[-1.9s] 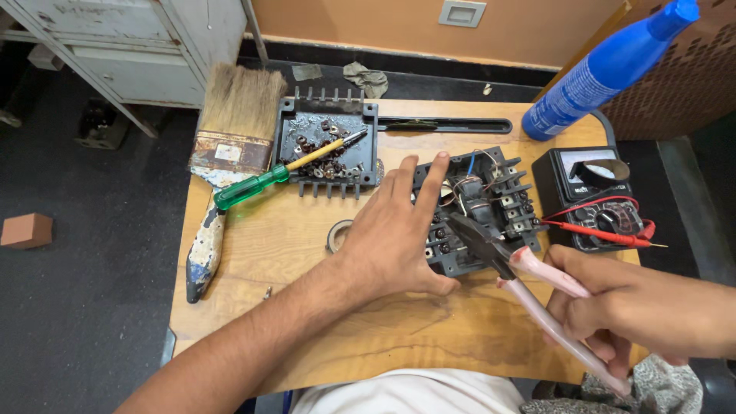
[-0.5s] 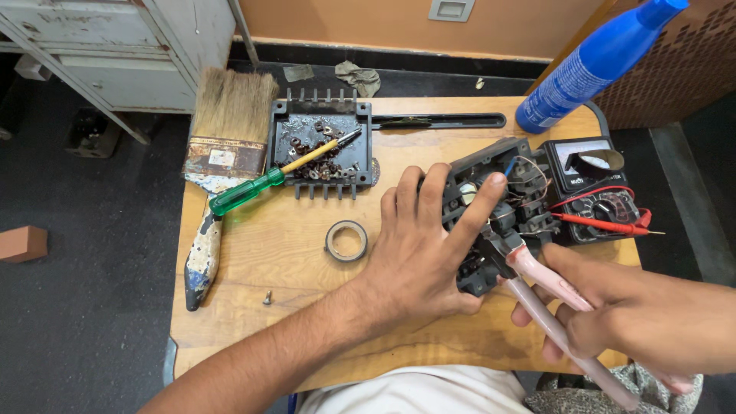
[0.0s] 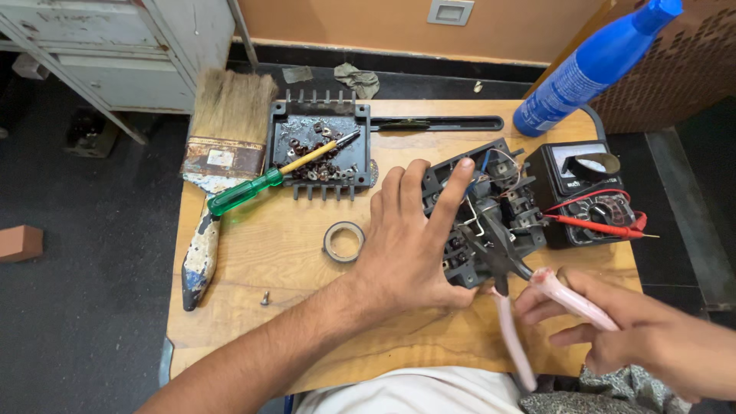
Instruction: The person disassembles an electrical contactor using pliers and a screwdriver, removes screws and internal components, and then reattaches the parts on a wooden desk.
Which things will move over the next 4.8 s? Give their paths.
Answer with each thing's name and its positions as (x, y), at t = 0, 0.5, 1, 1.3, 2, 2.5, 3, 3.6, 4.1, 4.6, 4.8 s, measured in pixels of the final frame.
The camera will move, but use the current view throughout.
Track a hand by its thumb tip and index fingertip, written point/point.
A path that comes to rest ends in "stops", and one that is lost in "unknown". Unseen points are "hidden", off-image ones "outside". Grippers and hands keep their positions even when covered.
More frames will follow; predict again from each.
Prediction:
pliers with pink handles: (515, 276) (507, 262) (497, 240) (490, 238) (500, 242) (510, 244) (517, 236) (559, 272) (544, 278) (533, 278) (529, 278)
left hand: (474, 293)/(464, 160) (469, 291)/(444, 158) (479, 304)/(470, 196) (504, 326)/(516, 303) (526, 328)/(534, 303) (557, 331)/(563, 304) (563, 307)/(562, 282) (445, 204)/(451, 169) (465, 191)/(468, 180) (427, 205)/(444, 192) (439, 205)/(452, 189)
right hand: (606, 363)/(537, 286) (580, 327)/(523, 272) (555, 275)/(554, 258) (544, 263)/(536, 253) (566, 254)/(538, 218) (575, 244)/(535, 221) (572, 231)/(540, 212) (629, 320)/(606, 274) (622, 329)/(592, 282) (608, 333)/(576, 285) (596, 327)/(570, 283)

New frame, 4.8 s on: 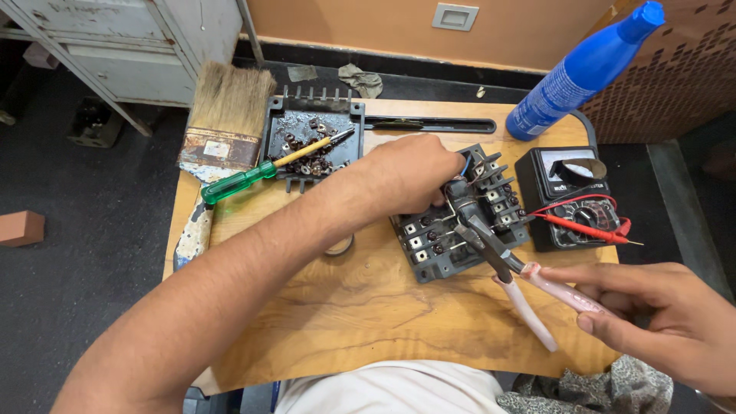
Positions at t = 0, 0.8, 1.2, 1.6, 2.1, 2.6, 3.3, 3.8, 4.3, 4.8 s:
pliers with pink handles: (515, 273) (509, 267) (502, 273) (502, 270) (499, 271) (499, 256) (470, 229) (468, 236) (462, 232) (459, 235)
open black contactor body with wires: (461, 214) (453, 212) (450, 213) (451, 212) (450, 211) stops
left hand: (428, 198)/(441, 184) (426, 178)/(438, 174) (428, 188)/(434, 175) (416, 186)/(426, 182) (414, 168)/(427, 163) (418, 164)/(425, 160) (413, 161)/(424, 159) (417, 162)/(425, 156) stops
right hand: (577, 320)/(555, 277) (572, 313)/(548, 267) (570, 319)/(540, 273) (566, 315)/(543, 272) (562, 317)/(530, 266) (559, 300)/(537, 264) (517, 227)/(490, 217) (538, 253)/(507, 228) (505, 249)/(482, 224) (502, 257)/(482, 226)

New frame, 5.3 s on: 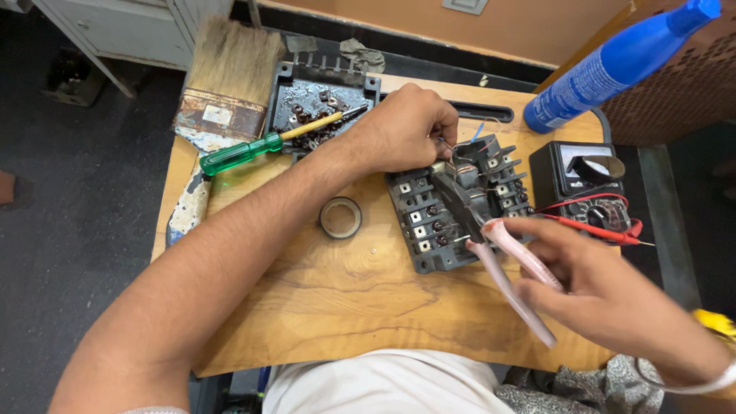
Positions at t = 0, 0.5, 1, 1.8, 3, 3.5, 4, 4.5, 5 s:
pliers with pink handles: (483, 237) (501, 244) (499, 270) (481, 240) (470, 241) (464, 240) (476, 245) (468, 242) (473, 247)
left hand: (441, 153)/(446, 147) (435, 153)/(442, 148) (431, 146)/(442, 147) (427, 145)/(438, 147) (432, 145)/(439, 142) (433, 146)/(437, 143) (435, 144)/(436, 142) stops
right hand: (516, 288)/(498, 232) (559, 288)/(536, 279) (542, 326)/(514, 305) (493, 240)/(521, 253) (499, 291)/(487, 247) (492, 302)/(482, 276) (516, 314)/(499, 280) (496, 313)/(474, 259) (507, 314)/(479, 277)

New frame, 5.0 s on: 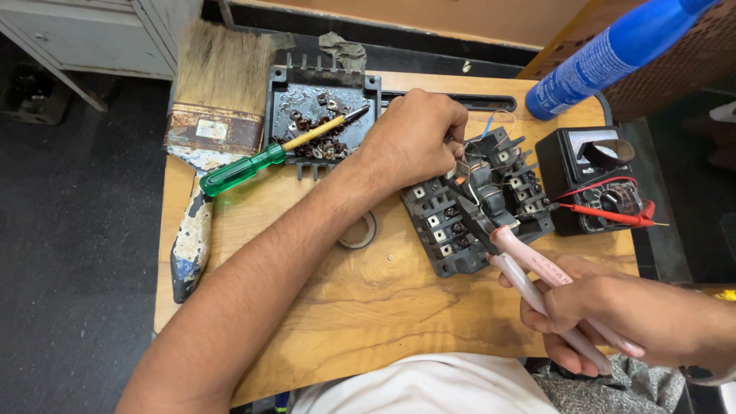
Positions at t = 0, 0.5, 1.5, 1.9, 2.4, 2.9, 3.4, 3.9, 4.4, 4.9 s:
pliers with pink handles: (500, 247) (500, 251) (498, 251) (506, 260) (503, 265) (509, 262) (515, 263) (528, 248) (547, 275) (645, 277)
left hand: (456, 149)/(451, 143) (459, 149)/(453, 143) (447, 149)/(446, 145) (445, 149)/(440, 142) (447, 151)/(442, 144) (441, 149)/(442, 144) (439, 150)/(442, 145) (444, 151)/(441, 145) (446, 155)/(440, 148) (450, 160)/(440, 148)
right hand: (544, 314)/(508, 276) (546, 329)/(536, 316) (552, 341)/(527, 303) (561, 340)/(510, 306) (534, 336)/(524, 297) (526, 328)/(529, 283) (553, 333)/(532, 290) (572, 289)/(571, 277) (582, 290)/(564, 284) (673, 359)/(589, 282)

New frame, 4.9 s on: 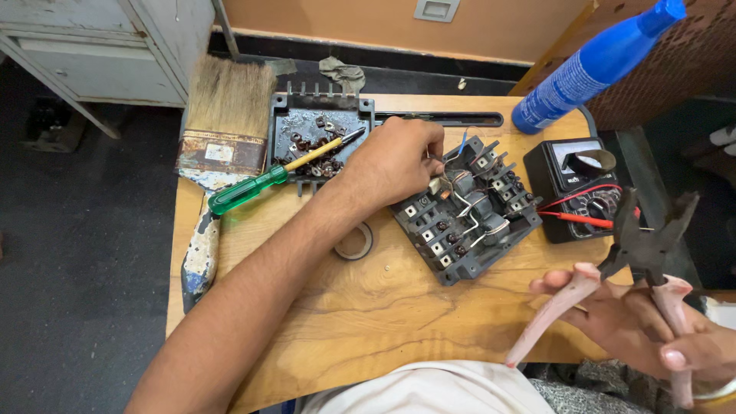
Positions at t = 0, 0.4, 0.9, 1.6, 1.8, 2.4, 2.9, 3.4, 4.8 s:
pliers with pink handles: (630, 274) (571, 276) (532, 269) (508, 263) (509, 264) (518, 266) (508, 252) (510, 235) (509, 220)
open black contactor body with wires: (465, 209) (464, 206) (464, 209) (462, 205) (462, 204) (466, 206) (467, 205) (458, 196) (471, 188)
left hand: (441, 170)/(432, 160) (424, 183)/(444, 147) (432, 278)/(439, 202) (427, 267)/(426, 216) (430, 269)/(426, 218) (437, 269)/(433, 220) (435, 278)/(434, 233) (509, 297)/(494, 216) (455, 274)/(431, 159)
right hand: (661, 351)/(579, 280) (617, 314)/(571, 298) (569, 301)/(547, 297) (541, 294)/(544, 309) (540, 301)/(562, 321) (546, 300)/(527, 295) (515, 271)/(555, 300) (501, 239)/(516, 271) (590, 250)/(581, 217)

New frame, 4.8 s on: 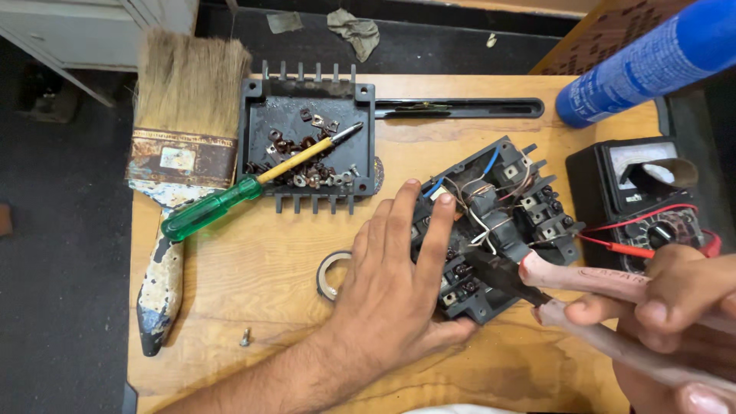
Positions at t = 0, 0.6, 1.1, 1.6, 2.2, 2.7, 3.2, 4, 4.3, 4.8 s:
pliers with pink handles: (543, 291) (509, 291) (503, 308) (505, 315) (524, 305) (591, 283) (528, 341) (528, 366) (534, 354) (702, 248)
open black contactor body with wires: (495, 230) (489, 230) (489, 236) (487, 242) (488, 247) (484, 247) (490, 249) (488, 252) (484, 254) (493, 251)
left hand: (465, 330)/(441, 195) (468, 323)/(439, 196) (469, 329)/(440, 199) (462, 328)/(442, 201) (464, 338)/(437, 203) (467, 342)/(439, 207) (470, 340)/(446, 207) stops
right hand: (661, 364)/(655, 313) (597, 402)/(644, 295) (554, 376)/(592, 280) (596, 399)/(645, 349) (665, 358)/(675, 253) outside/(714, 250) outside/(661, 251) outside/(655, 378) outside/(709, 393) (694, 273)/(697, 262)

